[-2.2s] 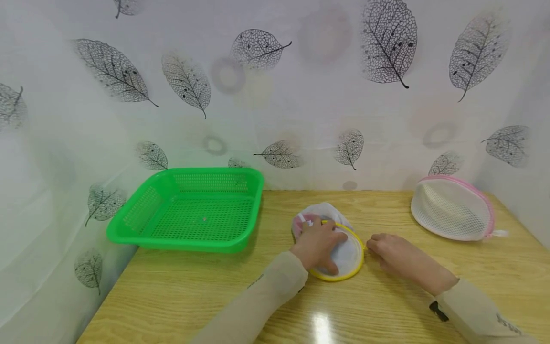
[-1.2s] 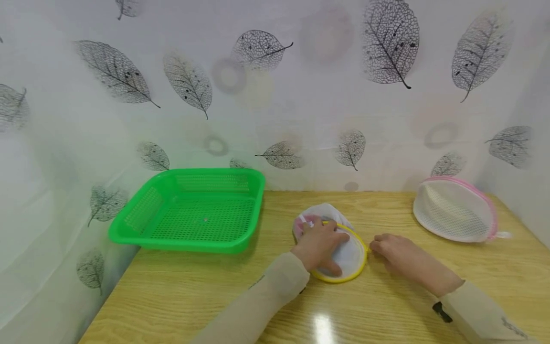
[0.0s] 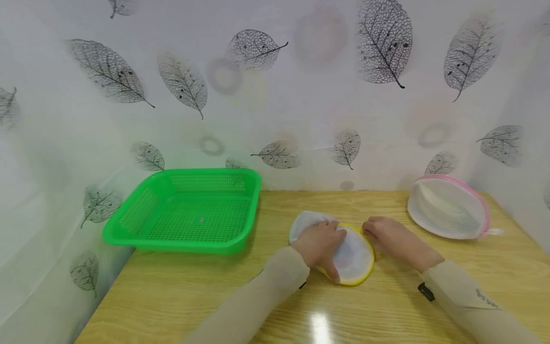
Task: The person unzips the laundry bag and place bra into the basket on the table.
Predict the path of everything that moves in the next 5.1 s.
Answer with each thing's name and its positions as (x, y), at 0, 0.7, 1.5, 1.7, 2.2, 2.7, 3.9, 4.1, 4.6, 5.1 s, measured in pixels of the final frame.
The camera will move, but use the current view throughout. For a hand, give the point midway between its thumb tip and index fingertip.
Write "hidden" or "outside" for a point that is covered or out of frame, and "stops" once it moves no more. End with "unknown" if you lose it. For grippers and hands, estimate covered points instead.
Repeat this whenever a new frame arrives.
white mesh laundry bag with yellow zipper rim: (345, 251) (345, 251) (342, 254) (340, 252) (337, 251) (334, 250) (341, 254) stops
left hand: (341, 260) (339, 259) (351, 226) (347, 222) (341, 222) (338, 220) (340, 263) stops

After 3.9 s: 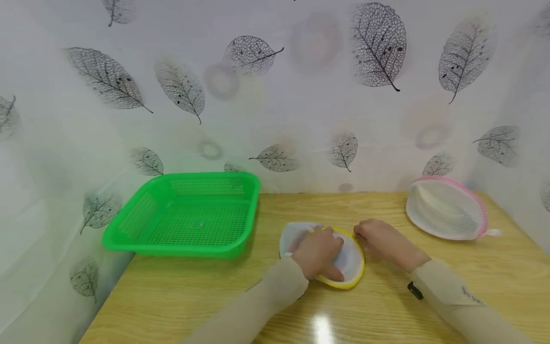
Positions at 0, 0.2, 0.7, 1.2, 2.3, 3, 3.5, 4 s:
right hand: (359, 241) (360, 240) (361, 243) (362, 243) (366, 246) stops

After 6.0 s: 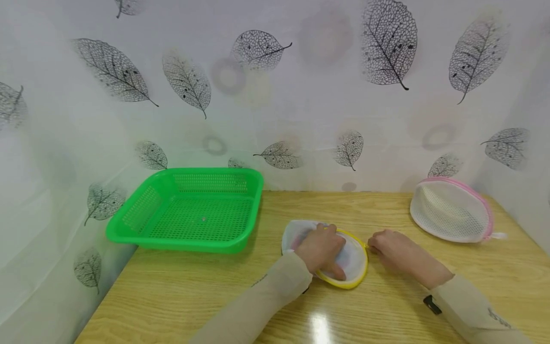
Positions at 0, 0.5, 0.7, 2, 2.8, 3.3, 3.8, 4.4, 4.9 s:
left hand: (341, 266) (341, 267) (341, 267) (341, 267) (342, 267) (341, 266) (342, 266) (341, 266) (341, 255)
right hand: (374, 254) (375, 254) (376, 256) (377, 259) (378, 264) (377, 266) (378, 266) (378, 266) (364, 232)

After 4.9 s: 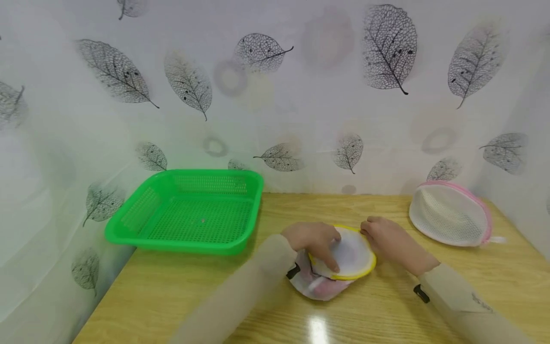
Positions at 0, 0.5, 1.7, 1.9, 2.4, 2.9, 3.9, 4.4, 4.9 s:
right hand: (364, 235) (349, 235) (353, 238) stops

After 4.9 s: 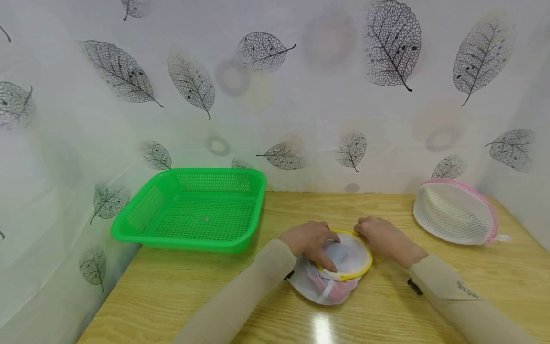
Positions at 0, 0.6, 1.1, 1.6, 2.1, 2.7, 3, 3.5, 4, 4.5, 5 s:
right hand: (360, 238) (360, 238) (362, 239) (362, 241) (365, 242) (367, 243) (367, 243) (368, 244) (370, 247) stops

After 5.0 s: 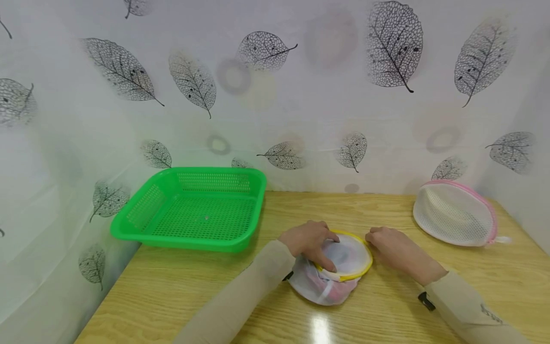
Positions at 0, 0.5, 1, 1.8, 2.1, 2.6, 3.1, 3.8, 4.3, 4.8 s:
right hand: (371, 249) (371, 250) (373, 251) (375, 254) (376, 253) (378, 256) (379, 256) (380, 258) (383, 260) (385, 263)

